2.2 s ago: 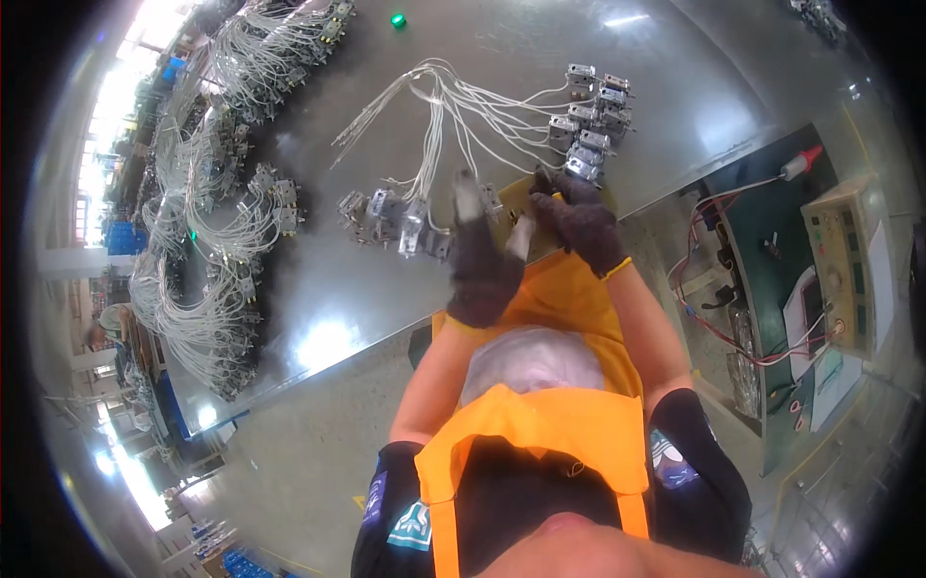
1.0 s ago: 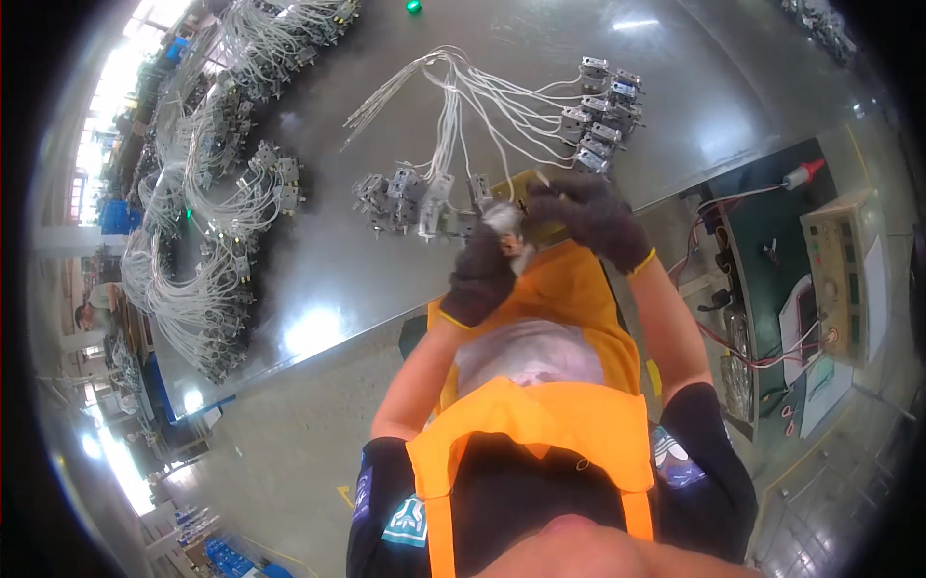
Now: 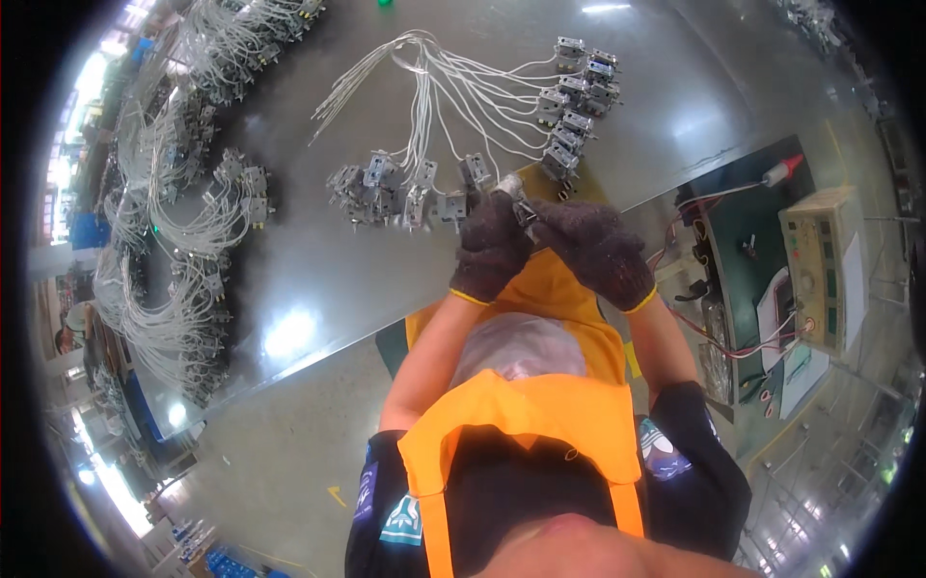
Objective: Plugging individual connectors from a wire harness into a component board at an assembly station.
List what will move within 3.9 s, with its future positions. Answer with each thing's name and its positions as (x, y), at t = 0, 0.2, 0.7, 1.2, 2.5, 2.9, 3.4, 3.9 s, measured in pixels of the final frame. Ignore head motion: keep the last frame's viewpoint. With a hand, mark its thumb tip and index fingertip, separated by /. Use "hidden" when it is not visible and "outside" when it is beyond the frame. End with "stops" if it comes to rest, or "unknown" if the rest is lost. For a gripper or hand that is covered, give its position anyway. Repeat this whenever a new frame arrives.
white wire harness with metal connectors: (470, 110) (466, 112) (462, 122) (467, 114) (460, 116) (493, 131) (483, 130) (484, 133)
small yellow-handled screwdriver: (535, 212) hidden hidden hidden hidden (569, 211) (573, 198) (576, 184)
left hand: (537, 224)/(518, 188) (538, 219)/(522, 196) (560, 223)/(539, 186) (509, 182)/(465, 155) (511, 174)/(499, 148) (549, 217)/(519, 181) (526, 213)/(516, 177) (507, 263)/(505, 222)
right hand: (541, 234)/(535, 211) (546, 228)/(543, 211) (552, 227)/(544, 200) (549, 197)/(551, 165) (575, 167)/(564, 141) (580, 228)/(569, 205) (544, 225)/(552, 216) (549, 187)/(550, 159)

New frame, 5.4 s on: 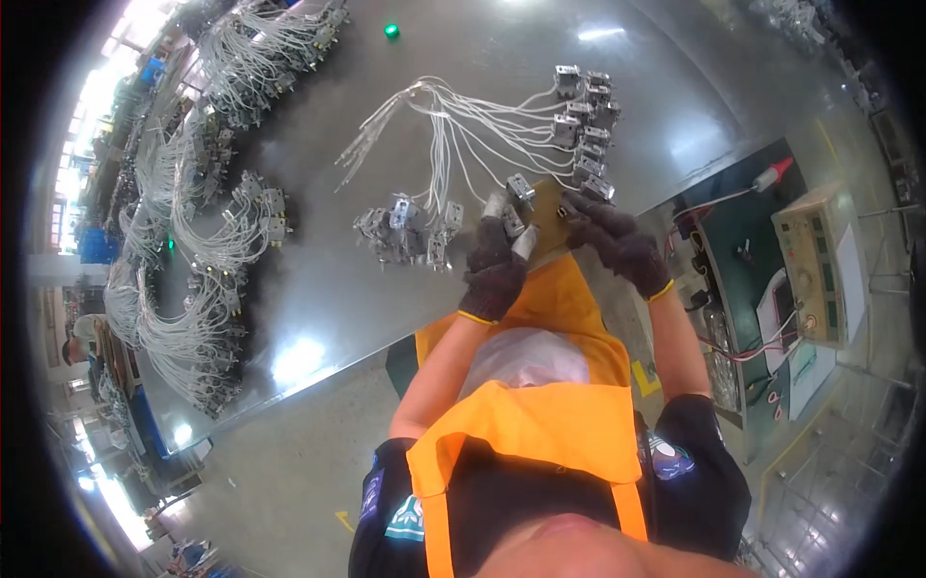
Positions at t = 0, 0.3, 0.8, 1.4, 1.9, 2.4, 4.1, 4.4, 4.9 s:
small yellow-handled screwdriver: (567, 198) (558, 206) (542, 219) (524, 235) hidden hidden (543, 222) stops
left hand: (530, 232)/(500, 195) (537, 238)/(518, 196) (535, 229)/(526, 194) (446, 216)/(443, 174) (516, 234)/(494, 207) (534, 229)/(519, 200) (531, 228)/(508, 193) (543, 227)/(527, 198) (543, 228)/(529, 203)
right hand: (583, 234)/(570, 210) (543, 245)/(536, 228) (540, 239)/(547, 233) (502, 248)/(496, 234) (561, 196)/(551, 181) (540, 237)/(542, 230) (548, 238)/(538, 211) (545, 235)/(547, 228) (542, 234)/(541, 230)

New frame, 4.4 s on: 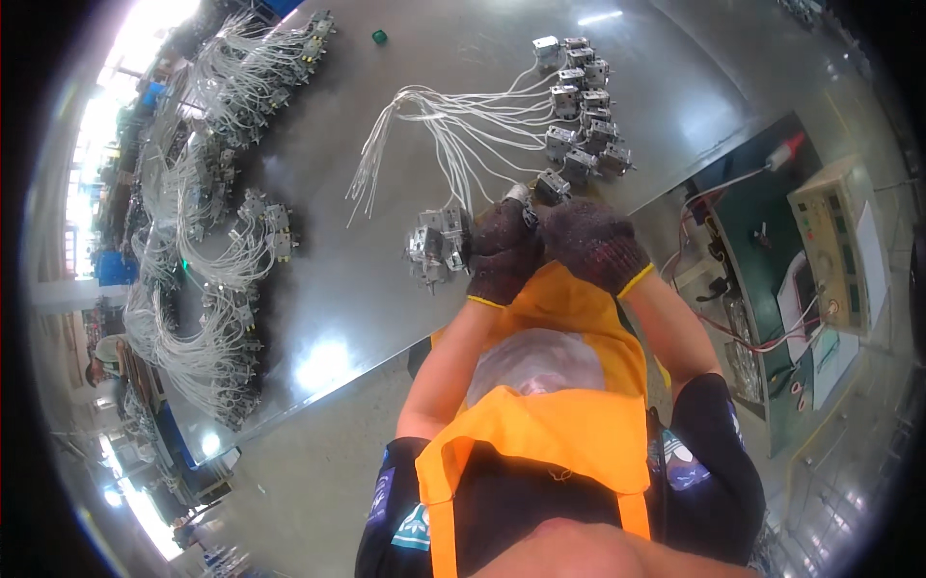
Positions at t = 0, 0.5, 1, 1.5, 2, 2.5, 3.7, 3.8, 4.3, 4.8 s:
small yellow-handled screwdriver: (545, 221) (545, 222) (545, 223) (561, 200) (551, 209) hidden (540, 239) (538, 235) (540, 214) (546, 224)
left hand: (547, 224)/(528, 195) (548, 224)/(531, 199) (460, 215)/(447, 176) (482, 234)/(469, 207) (521, 227)/(495, 196) (541, 226)/(525, 197) (538, 242)/(509, 207) (511, 236)/(483, 201) (538, 226)/(506, 193) (541, 226)/(523, 201)
right hand: (550, 232)/(552, 225) (546, 232)/(545, 227) (523, 238)/(517, 221) (546, 216)/(535, 182) (556, 229)/(545, 201) (549, 231)/(550, 227) (529, 250)/(516, 213) (527, 244)/(510, 209) (551, 237)/(540, 216) (543, 239)/(543, 227)

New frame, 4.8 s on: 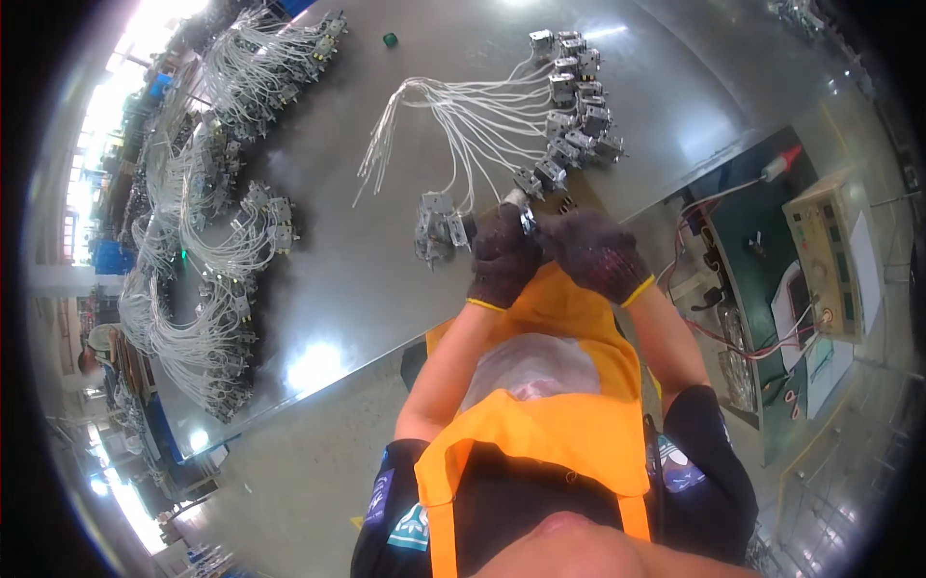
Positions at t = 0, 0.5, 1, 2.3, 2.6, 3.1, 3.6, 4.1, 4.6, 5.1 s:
small yellow-handled screwdriver: (545, 226) (551, 237) (565, 211) (545, 268) (521, 238) (570, 204) hidden hidden hidden (557, 244)
left hand: (540, 229)/(524, 204) (491, 232)/(474, 201) (496, 220)/(483, 190) (485, 254)/(455, 209) (496, 232)/(478, 188) (494, 232)/(489, 199) (540, 233)/(516, 192) (541, 227)/(528, 201) (552, 226)/(533, 203) (511, 247)/(505, 216)
right hand: (541, 240)/(542, 229) (528, 249)/(523, 222) (547, 223)/(539, 189) (530, 269)/(515, 246) (508, 239)/(498, 218) (552, 207)/(549, 176) (546, 229)/(532, 202) (549, 235)/(544, 225) (550, 235)/(550, 232) (536, 251)/(535, 238)

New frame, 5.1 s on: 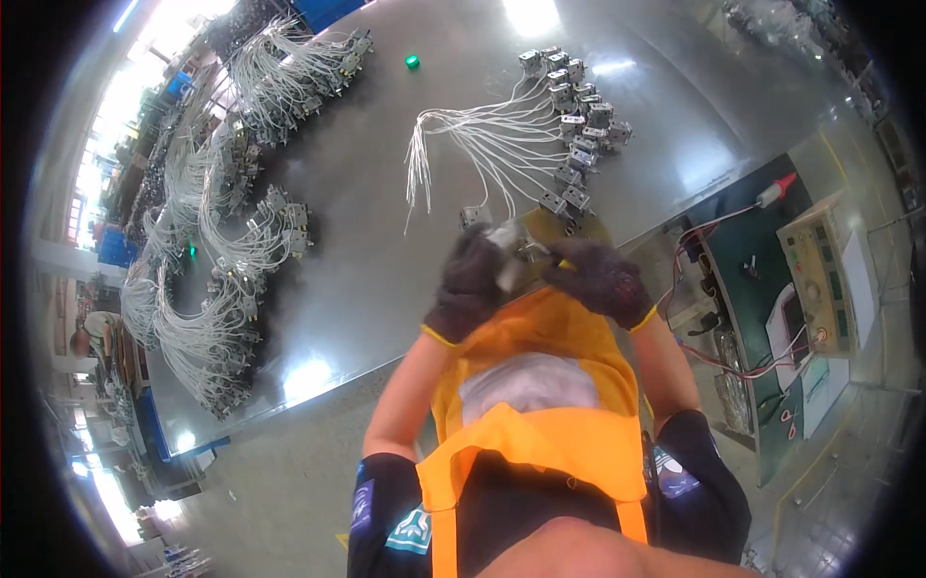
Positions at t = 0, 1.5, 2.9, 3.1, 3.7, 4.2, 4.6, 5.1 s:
white wire harness with metal connectors: (503, 142) (501, 130) (494, 130) (501, 133) (509, 137) (513, 143) (509, 138) (522, 140)
small yellow-handled screwdriver: (561, 262) (565, 230) (514, 270) (555, 246) (565, 228) hidden hidden hidden
left hand: (518, 263)/(514, 234) (496, 232)/(495, 211) (483, 209)/(460, 189) (501, 231)/(493, 205) (541, 249)/(521, 225) (541, 252)/(526, 226) (544, 245)/(535, 229) (533, 249)/(508, 211)
right hand: (542, 267)/(541, 255) (544, 242)/(536, 227) (500, 291)/(486, 264) (552, 246)/(545, 227) (575, 242)/(565, 225) (546, 260)/(548, 252) (550, 255)/(554, 254) (585, 261)/(581, 252)

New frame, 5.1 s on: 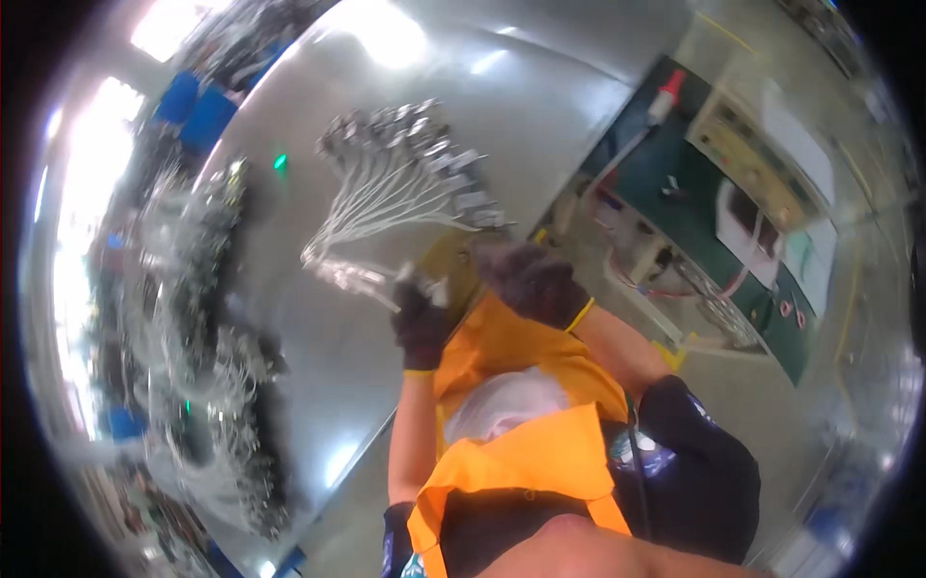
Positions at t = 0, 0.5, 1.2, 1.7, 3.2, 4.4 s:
white wire harness with metal connectors: (388, 195) (347, 228) (380, 187) (367, 203) (316, 258) (321, 256)
left hand: (447, 286)/(407, 265) (383, 267)/(335, 246) (355, 244)/(349, 246) (316, 263)/(297, 263) (430, 253)/(412, 228) (437, 297)/(410, 262)
right hand: (495, 276)/(489, 269) (663, 140)/(670, 139) (677, 196)/(674, 190) (725, 206)/(714, 195) (425, 218)/(410, 210) (435, 258)/(400, 226)

